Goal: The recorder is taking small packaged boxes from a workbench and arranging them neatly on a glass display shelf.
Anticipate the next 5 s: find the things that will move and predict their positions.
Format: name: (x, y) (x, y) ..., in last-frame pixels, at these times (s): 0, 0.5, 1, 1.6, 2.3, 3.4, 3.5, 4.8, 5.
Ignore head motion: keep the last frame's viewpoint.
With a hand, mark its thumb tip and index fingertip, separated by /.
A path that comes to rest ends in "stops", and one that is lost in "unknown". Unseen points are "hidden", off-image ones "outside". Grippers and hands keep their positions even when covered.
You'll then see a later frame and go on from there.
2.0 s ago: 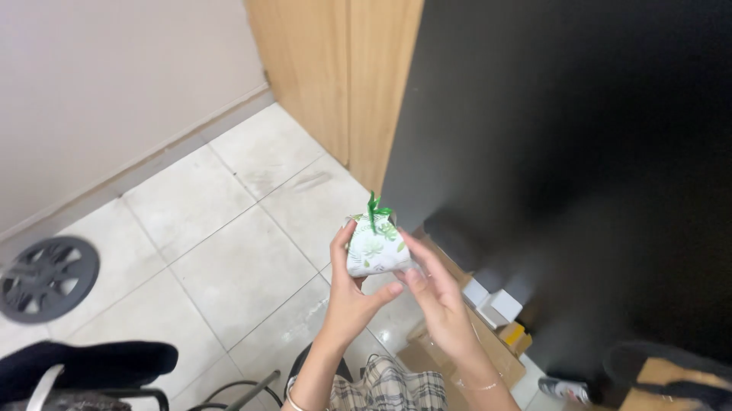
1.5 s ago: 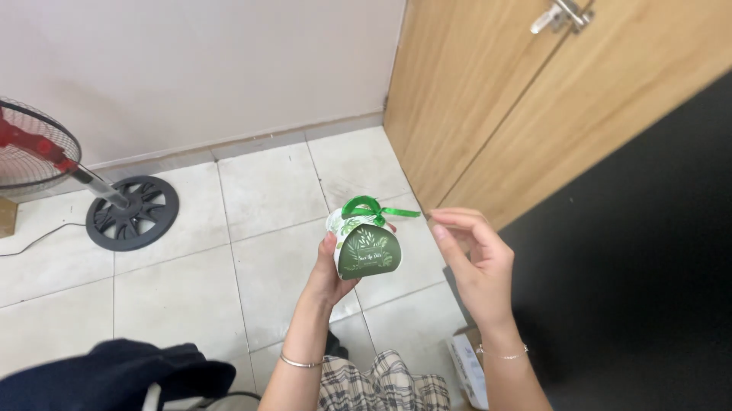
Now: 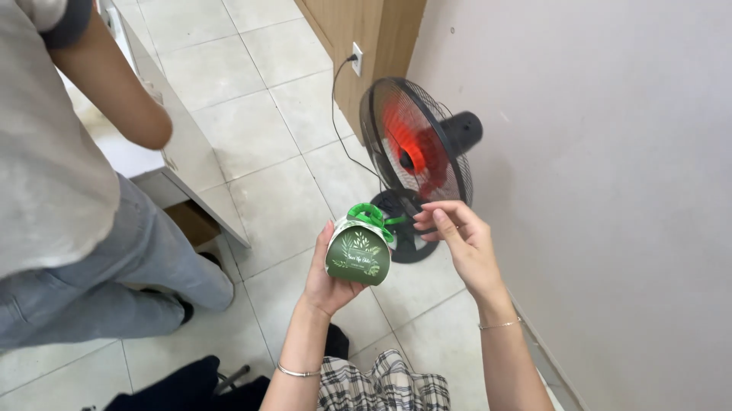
green and white leaf-print gift box with ribbon: (359, 248) (283, 110) outside outside outside outside outside outside outside
left hand: (325, 221)/(372, 227) (257, 98)/(293, 108) outside outside outside outside outside outside outside
right hand: (439, 213)/(424, 209) (299, 71)/(293, 73) outside outside outside outside outside outside outside

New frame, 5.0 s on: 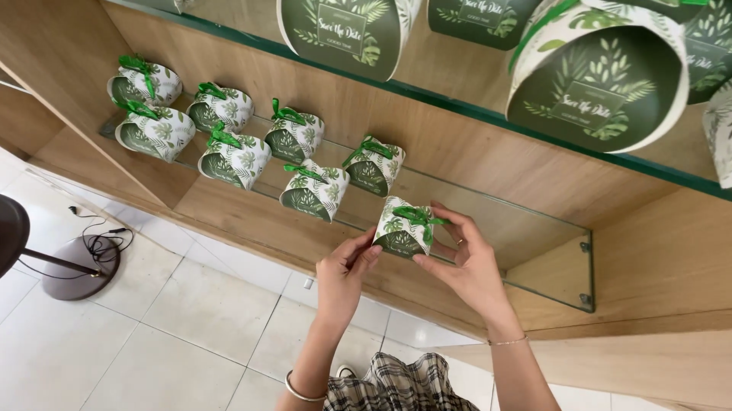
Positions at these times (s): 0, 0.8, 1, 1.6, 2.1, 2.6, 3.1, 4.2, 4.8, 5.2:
left hand: (377, 248)/(374, 230) (378, 252)/(372, 229) (378, 266)/(358, 242) (519, 375)/(511, 354) outside outside outside outside outside outside
right hand: (419, 259)/(433, 211) (413, 259)/(437, 203) (430, 267)/(457, 211) (586, 388)/(601, 363) outside outside outside outside unknown

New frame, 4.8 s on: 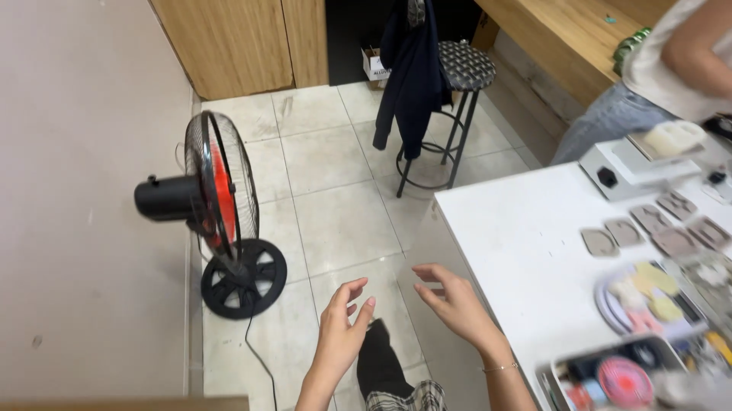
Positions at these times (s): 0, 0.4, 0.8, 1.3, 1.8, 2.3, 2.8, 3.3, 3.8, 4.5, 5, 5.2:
left hand: (372, 299)/(365, 281) (350, 166)/(344, 158) (327, 83)/(325, 78) (329, 20)/(329, 18) outside outside outside outside outside (607, 4)/(615, 6) (629, 15)/(640, 11) (626, 16)/(635, 12)
right hand: (416, 284)/(414, 270) (371, 143)/(369, 138) (350, 74)/(350, 71) (341, 17)/(343, 18) outside outside outside outside outside (623, 27)/(630, 34) (643, 61)/(653, 57) (637, 68)/(642, 66)

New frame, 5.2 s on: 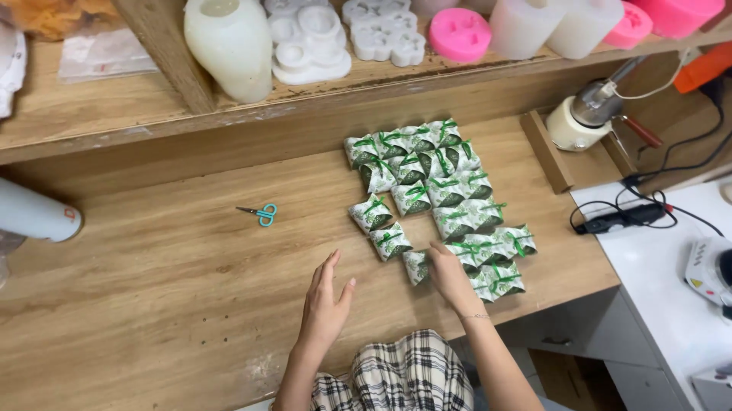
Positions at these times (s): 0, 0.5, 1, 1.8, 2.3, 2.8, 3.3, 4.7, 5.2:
green and white leaf-print gift box with ribbon: (416, 266) (397, 273) (225, 374) outside outside hidden hidden outside outside
left hand: (352, 281)/(336, 250) (346, 299)/(313, 270) (265, 400)/(165, 389) outside outside unknown
right hand: (431, 263)/(428, 254) (397, 267)/(400, 258) (225, 366)/(220, 356) outside unknown

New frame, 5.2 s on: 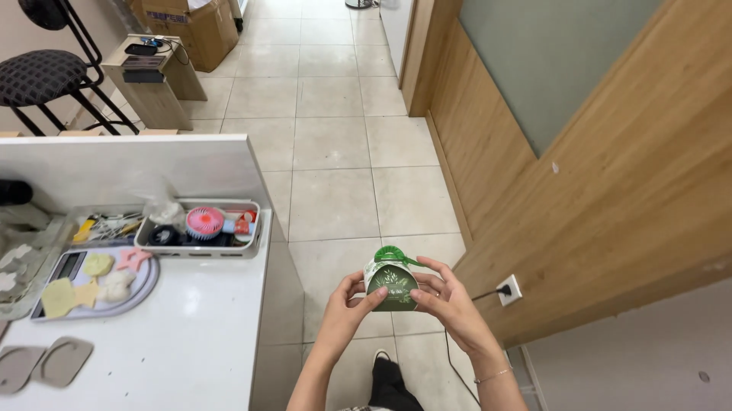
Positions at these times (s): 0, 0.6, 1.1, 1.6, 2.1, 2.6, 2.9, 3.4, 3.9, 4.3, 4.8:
green and white leaf-print gift box with ribbon: (391, 282) (367, 115) (354, 28) outside outside outside outside outside outside outside outside
left hand: (383, 291)/(369, 272) (362, 122)/(355, 123) (349, 33)/(346, 38) outside outside outside outside outside outside outside outside
right hand: (414, 293)/(415, 260) (382, 116)/(384, 107) (364, 31)/(370, 31) outside outside outside outside outside outside outside outside

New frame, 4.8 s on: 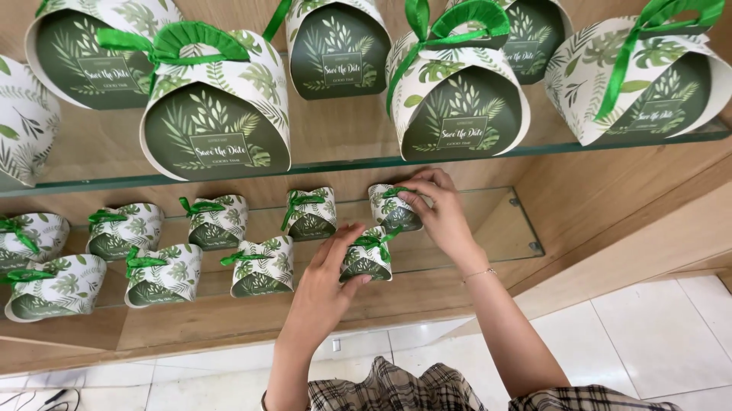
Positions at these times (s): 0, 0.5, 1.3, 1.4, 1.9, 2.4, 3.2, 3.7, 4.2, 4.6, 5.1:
left hand: (369, 278)/(361, 223) (408, 290)/(391, 255) outside outside outside outside outside outside outside outside outside
right hand: (401, 196)/(400, 184) (478, 219)/(478, 208) outside outside outside outside outside outside outside outside outside

